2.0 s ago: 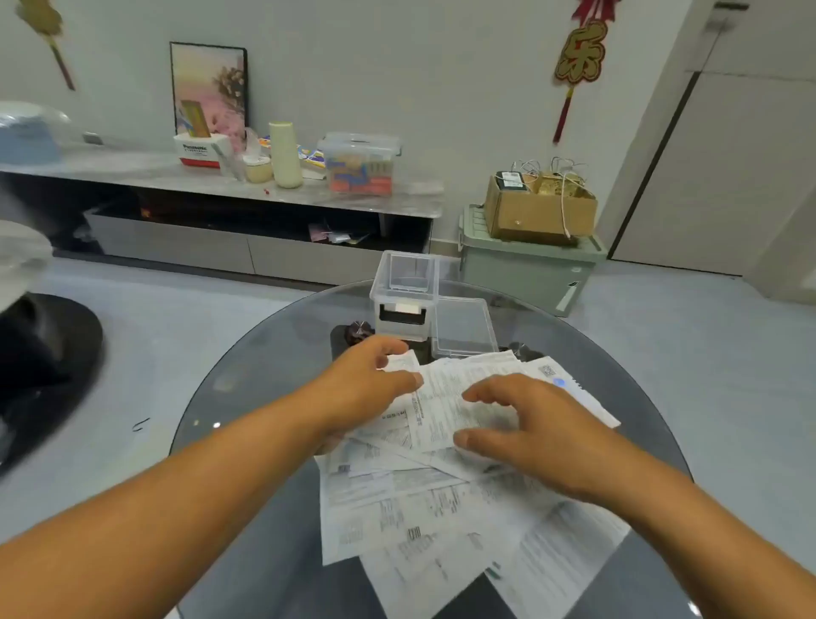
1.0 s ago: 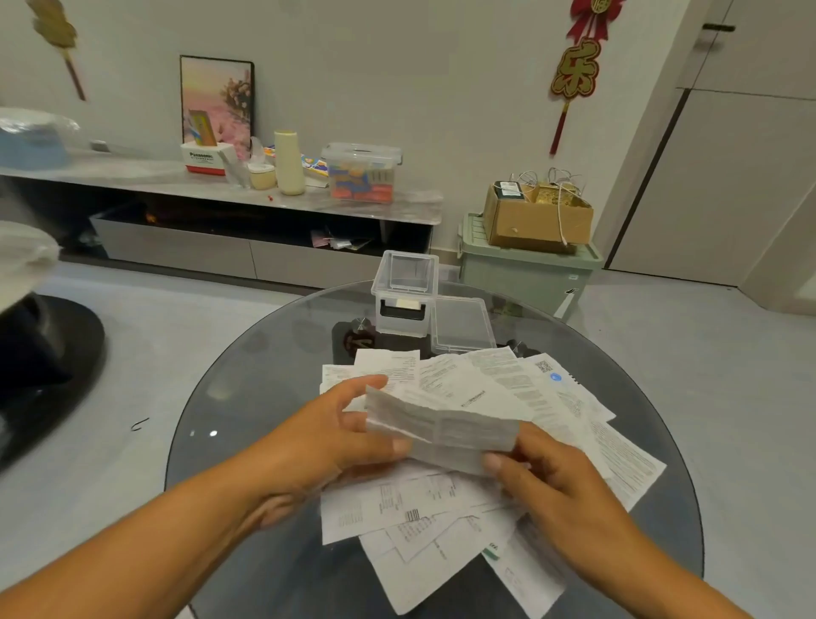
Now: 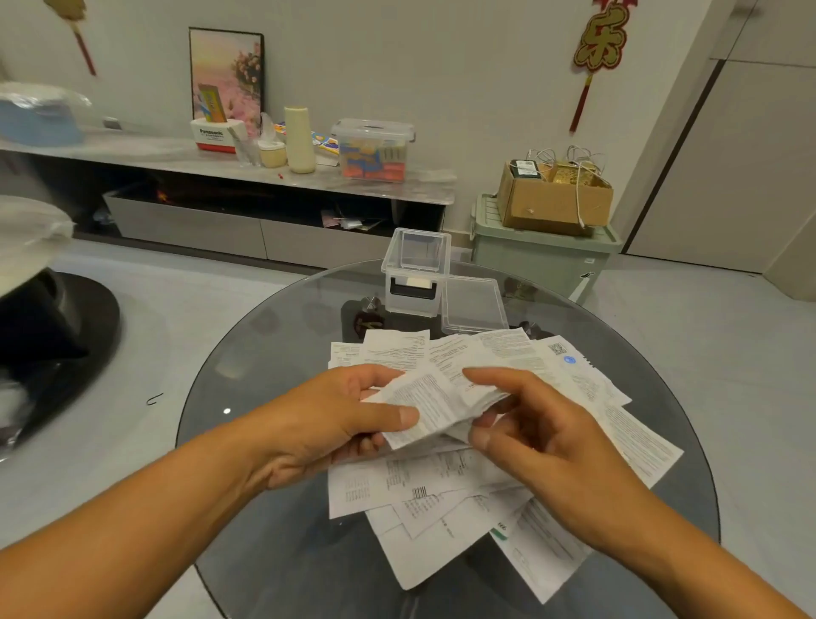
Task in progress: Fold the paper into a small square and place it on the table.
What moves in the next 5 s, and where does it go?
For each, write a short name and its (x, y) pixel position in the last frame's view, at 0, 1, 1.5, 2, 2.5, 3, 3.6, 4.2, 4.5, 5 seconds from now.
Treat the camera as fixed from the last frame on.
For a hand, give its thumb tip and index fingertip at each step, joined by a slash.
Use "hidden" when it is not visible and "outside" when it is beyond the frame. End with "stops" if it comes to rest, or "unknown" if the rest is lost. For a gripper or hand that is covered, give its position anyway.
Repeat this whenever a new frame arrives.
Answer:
printed leaflet with blue dot: (433, 401) (463, 423) (426, 411) (284, 381) (272, 380) (251, 379) stops
small white leaflet: (395, 347) (395, 347) (395, 347) (395, 347) (385, 393) (416, 450) (416, 451) (404, 445) (396, 455) (386, 433)
left hand: (416, 422)/(421, 391) (445, 397)/(470, 416) (401, 387)/(399, 408) (272, 381)/(279, 367) (359, 422)/(337, 324) (429, 465)/(414, 378) (432, 497)/(423, 436) (409, 501)/(407, 438) (404, 461)/(388, 462) (410, 434)/(410, 432)
right hand: (474, 435)/(464, 382) (456, 420)/(485, 356) (472, 379)/(454, 409) (398, 405)/(403, 345) (422, 411)/(423, 420) (447, 444)/(448, 390) (437, 434)/(446, 383) (452, 443)/(423, 420) (436, 472)/(415, 429) (413, 425)/(417, 442)

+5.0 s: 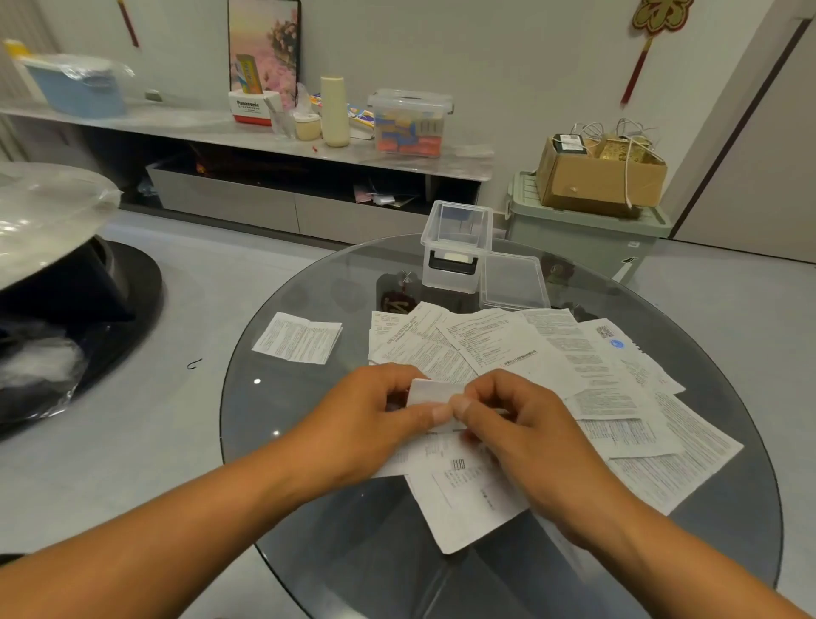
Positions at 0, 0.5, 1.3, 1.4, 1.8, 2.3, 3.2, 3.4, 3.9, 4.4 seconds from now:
small white leaflet: (435, 401) (297, 388) (298, 382) stops
white printed leaflet: (510, 348) (510, 348) (499, 347) (490, 356) (460, 423) (441, 447) (450, 431) (438, 444) (440, 446) (449, 422)
left hand: (453, 406)/(451, 404) (316, 384)/(287, 353) (360, 371)/(325, 324) (368, 363)/(334, 302) (460, 491)/(468, 454) (429, 506)/(406, 470) (429, 457)/(426, 445) (419, 441)/(424, 433) (454, 497)/(451, 409) (440, 412)/(448, 403)
right hand: (455, 397)/(458, 414) (438, 416)/(432, 379) (521, 381)/(526, 401) (513, 391)/(521, 408) (470, 480)/(455, 463) (477, 466)/(479, 462) (471, 459)/(459, 415) (468, 430)/(498, 450) (461, 445)/(483, 442) (466, 420)/(459, 395)

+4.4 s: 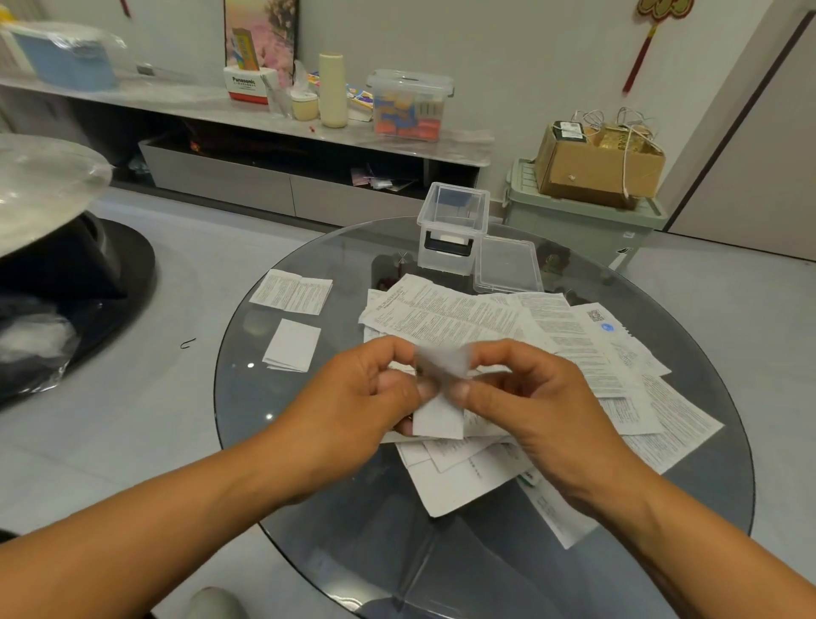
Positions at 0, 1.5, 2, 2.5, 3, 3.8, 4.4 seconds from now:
white printed leaflet: (440, 389) (281, 343) stops
long printed leaflet with blue dot: (453, 316) (457, 367) (462, 397) (493, 413) (434, 395) (439, 433) (429, 419)
left hand: (432, 385)/(439, 376) (436, 425)/(443, 354) (415, 378)/(423, 324) (469, 468)/(468, 385) (444, 438)/(438, 368) (455, 481)/(437, 423) (426, 426)/(413, 401)
right hand: (456, 391)/(451, 367) (477, 426)/(482, 416) (518, 414)/(523, 430) (516, 410)/(508, 372) (466, 459)/(445, 420) (471, 469)/(440, 382) (452, 418)/(475, 435)

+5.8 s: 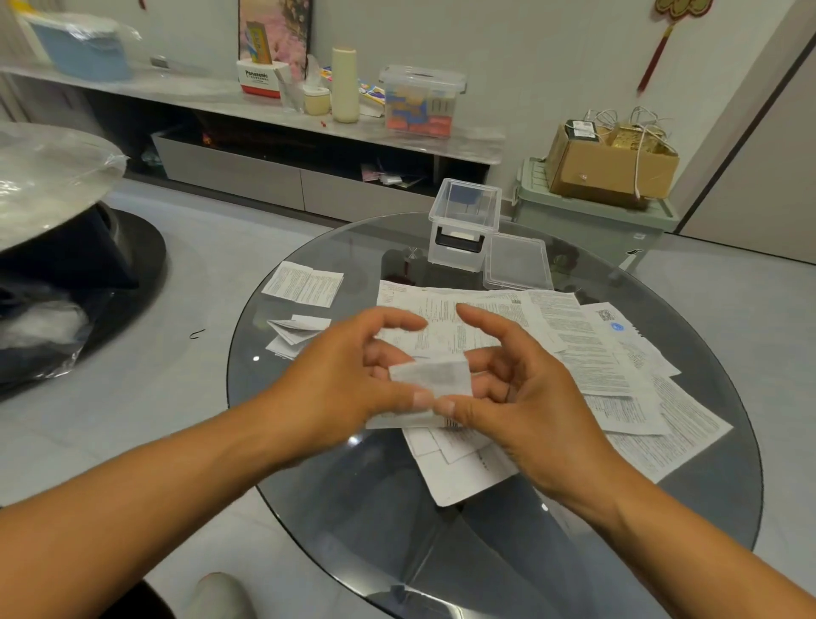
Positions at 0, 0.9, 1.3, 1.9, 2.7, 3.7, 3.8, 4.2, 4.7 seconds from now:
long printed leaflet with blue dot: (431, 380) (344, 368) (304, 362) stops
white printed instruction sheet: (459, 322) (475, 342) (515, 362) (578, 356) (512, 390) (517, 387) (532, 391) (493, 404) (490, 409)
pile of printed papers: (538, 383) (538, 383) (551, 397) (613, 397) (620, 402) stops
left hand: (431, 401)/(429, 321) (353, 331)/(379, 310) (442, 339)/(435, 311) (489, 392)/(488, 324) (445, 404)/(460, 400) (509, 436)/(499, 376) (502, 422)/(496, 400) (473, 407)/(460, 395) (473, 396)/(457, 398)
right hand: (441, 404)/(461, 311) (521, 367)/(504, 361) (554, 400)/(545, 386) (539, 391)/(552, 376) (508, 435)/(513, 378) (538, 377)/(558, 316) (524, 383)/(540, 316) (498, 437)/(486, 405) (474, 415)/(480, 415)

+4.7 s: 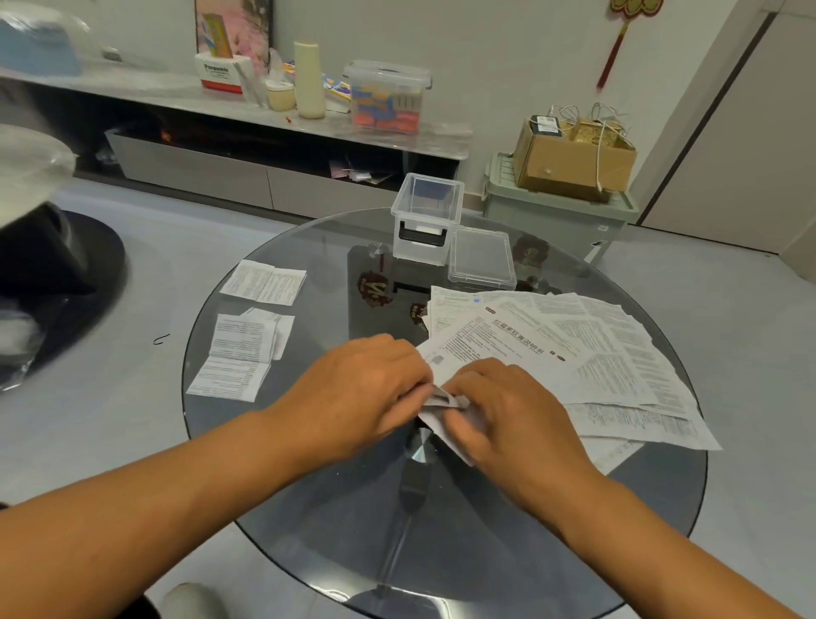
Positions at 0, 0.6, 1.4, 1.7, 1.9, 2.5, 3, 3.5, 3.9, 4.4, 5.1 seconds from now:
white printed instruction sheet: (441, 398) (441, 395) (312, 329) (318, 336) stops
white leaflet with bold heading: (497, 345) (497, 345) (497, 345) (472, 365) (466, 360) (449, 407) (453, 409) (415, 395) (432, 401) (439, 393) (394, 398)
left hand: (433, 387)/(419, 390) (429, 412)/(439, 357) (302, 309)/(312, 298) (319, 321)/(339, 286) (355, 344)/(413, 302) (429, 433)/(431, 315) (442, 445)/(447, 396) (416, 435)/(436, 359) (411, 402)/(395, 399) (419, 408)/(440, 376) (391, 391)/(384, 378)
right hand: (435, 406)/(443, 406) (443, 409)/(461, 391) (433, 422)/(444, 346) (456, 436)/(442, 382) (462, 402)/(480, 436) (479, 369)/(484, 388) (470, 360)/(483, 337) (470, 393)/(446, 367) (444, 437)/(427, 387) (432, 408)/(450, 352) (450, 412)/(454, 381)

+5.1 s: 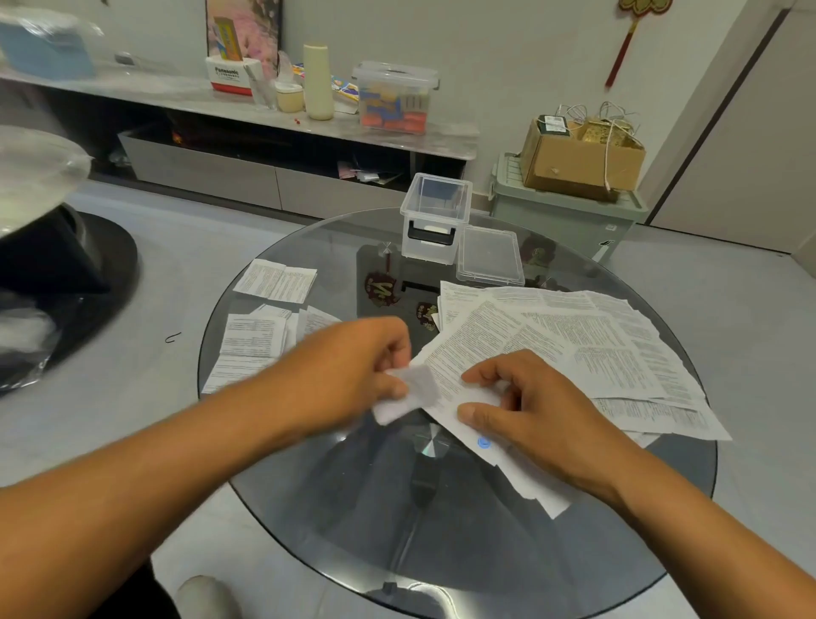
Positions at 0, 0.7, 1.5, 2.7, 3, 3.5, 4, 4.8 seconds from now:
white leaflet with bold heading: (405, 393) (372, 380) (320, 360) stops
densely printed white leaflet: (485, 345) (474, 357) (483, 381) (469, 393) (439, 409) (434, 415) (433, 421) (319, 388)
left hand: (402, 387)/(395, 374) (405, 413)/(431, 332) (434, 404)/(429, 406) (426, 413)/(454, 411) (437, 427)/(432, 394) (441, 409)/(451, 370) (436, 439)/(438, 395) (319, 375)/(304, 338)
right hand: (460, 408)/(464, 378) (478, 411)/(482, 427) (500, 415)/(504, 420) (496, 391)/(489, 315) (462, 430)/(452, 393) (448, 415)/(476, 443) (455, 445)/(470, 409) (478, 381)/(509, 327)

